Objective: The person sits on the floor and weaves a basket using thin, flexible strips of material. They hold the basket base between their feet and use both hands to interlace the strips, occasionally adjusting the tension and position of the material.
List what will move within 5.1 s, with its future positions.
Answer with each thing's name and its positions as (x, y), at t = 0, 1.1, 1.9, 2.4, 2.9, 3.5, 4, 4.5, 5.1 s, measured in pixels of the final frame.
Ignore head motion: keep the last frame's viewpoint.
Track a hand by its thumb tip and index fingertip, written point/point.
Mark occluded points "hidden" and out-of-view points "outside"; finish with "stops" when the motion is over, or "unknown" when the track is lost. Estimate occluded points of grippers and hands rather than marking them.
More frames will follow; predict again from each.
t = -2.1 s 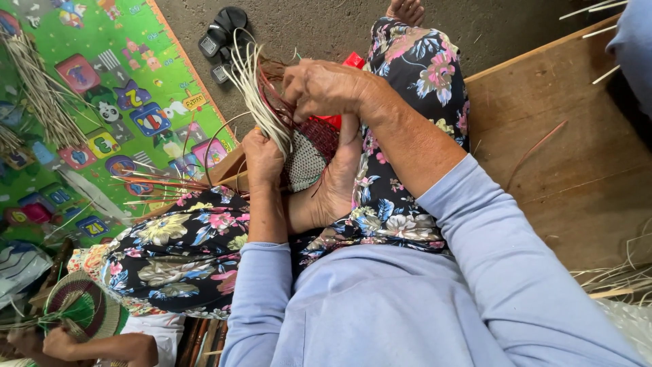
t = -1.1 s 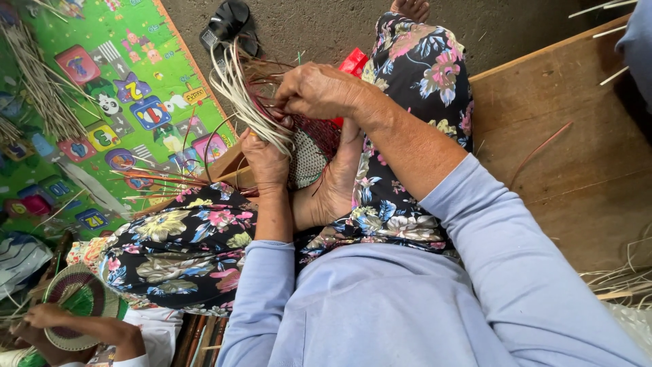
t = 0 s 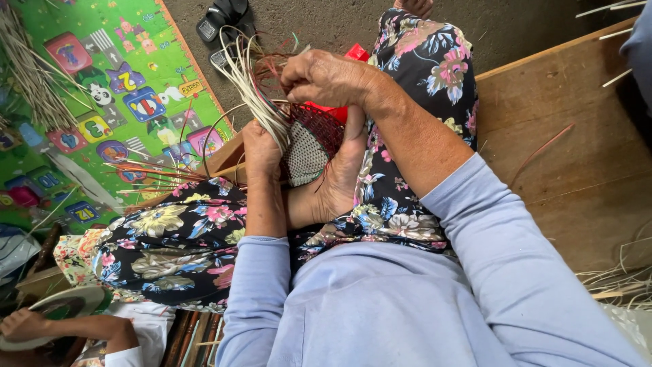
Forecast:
left hand: (283, 119)/(286, 121) (271, 116)/(278, 124) (268, 127)/(274, 138) (277, 111)/(279, 126) (278, 117)/(280, 111) (279, 116)/(282, 118) (286, 116)/(286, 121) (272, 125)/(272, 127) (284, 99)/(288, 101)
right hand: (290, 99)/(291, 94) (279, 94)/(278, 96) (272, 94)/(277, 101) (283, 93)/(279, 98) (290, 106)/(274, 104) (277, 110)/(277, 111) (266, 91)/(266, 97) (252, 98)/(232, 94) (266, 132)/(277, 111)

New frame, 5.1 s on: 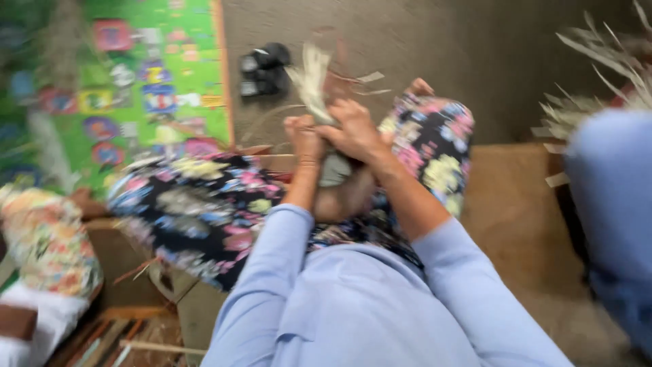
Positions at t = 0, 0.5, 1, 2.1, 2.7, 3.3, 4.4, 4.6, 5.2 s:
partly woven basket with loose strips: (334, 158) (344, 135) (312, 161) (342, 146) (331, 135) (332, 139) (342, 144) stops
orange rubber band: hidden hidden hidden (317, 58) (322, 76) hidden (306, 112) (311, 108) (312, 113)
left hand: (317, 124)/(320, 127) (334, 79)/(337, 80) (288, 62)/(280, 34) (331, 72)/(334, 61) (333, 87)/(324, 89) (318, 89)/(309, 88) (330, 111)/(337, 101) (332, 108)/(327, 104) (338, 111)/(331, 108)
right hand: (317, 132)/(329, 122) (351, 128)/(345, 124) (361, 165)/(348, 162) (519, 189)/(524, 189) (340, 99)/(342, 94) (332, 98)/(332, 94) (333, 97)/(347, 106) (327, 102)/(335, 107) (334, 102)/(335, 103)

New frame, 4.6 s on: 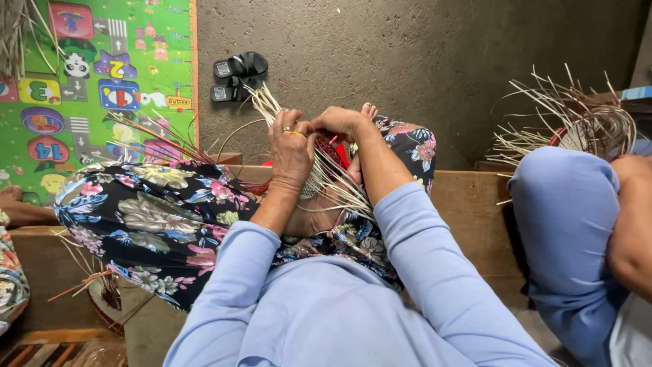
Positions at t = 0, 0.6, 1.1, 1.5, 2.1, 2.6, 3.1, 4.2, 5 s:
left hand: (314, 133)/(310, 129) (319, 137)/(312, 133) (316, 140)/(311, 134) (308, 133)/(299, 133) (306, 129)/(295, 130) (323, 135)/(314, 133) (309, 134)/(303, 132) (310, 132)/(305, 132) (310, 104)/(316, 127)
right hand: (308, 127)/(315, 131) (315, 127)/(316, 129) (302, 137)/(296, 136) (309, 125)/(315, 129) (305, 126)/(307, 130) (407, 40)/(401, 39) (305, 112)/(317, 125) (308, 110)/(315, 125) (336, 66)/(331, 69)

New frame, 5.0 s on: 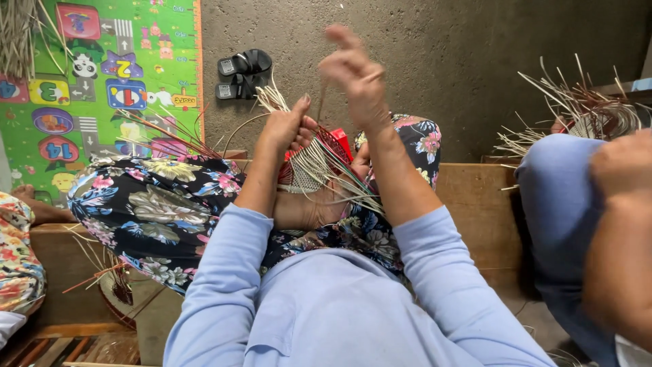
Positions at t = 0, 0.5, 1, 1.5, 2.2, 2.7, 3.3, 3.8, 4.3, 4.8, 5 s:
partly woven basket with loose strips: (311, 163) (305, 156) (303, 156) (308, 152) (303, 153) (300, 150) (315, 163) (320, 152) stops
orange rubber band: hidden hidden hidden hidden hidden hidden hidden (272, 257) (306, 278) (320, 268) (323, 257)
left hand: (306, 104)/(312, 127) (283, 153)/(280, 154) (284, 160)/(284, 158) (269, 155)/(270, 154) (141, 166)/(142, 162) (148, 247)/(148, 248) (117, 260)/(90, 229) (205, 282)/(289, 206) (258, 310)/(354, 270) (289, 302)/(339, 298) (268, 292)/(346, 281)
right hand: (329, 65)/(325, 69) (312, 118)/(310, 117) (314, 118)/(311, 117) (312, 119)/(314, 120) (316, 121)/(322, 128) (309, 119)/(310, 120) (309, 112)/(308, 102) (300, 244)/(284, 243) (320, 278)/(316, 276) (337, 267)/(330, 269) (340, 247)/(333, 248)

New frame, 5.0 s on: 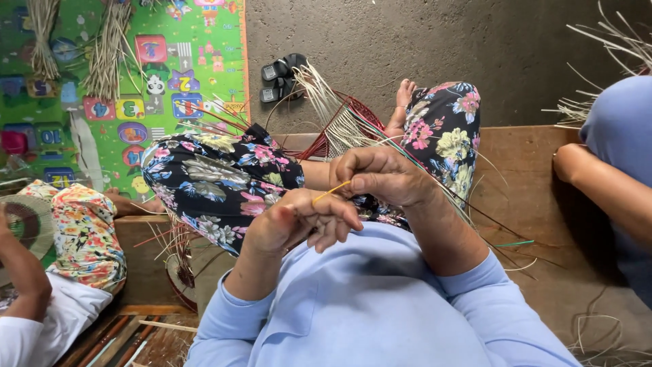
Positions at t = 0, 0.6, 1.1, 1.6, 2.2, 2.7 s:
orange rubber band: (331, 191) (323, 175) (366, 162) (441, 157) (294, 217) hidden
left hand: (274, 211)/(357, 221) (323, 177)/(326, 177) (359, 168)/(354, 165) unknown
right hand: (348, 182)/(342, 185) (331, 174)/(323, 176) (392, 156)/(376, 152) (445, 152)/(442, 154) (301, 187)/(298, 216) (256, 241)/(267, 248)

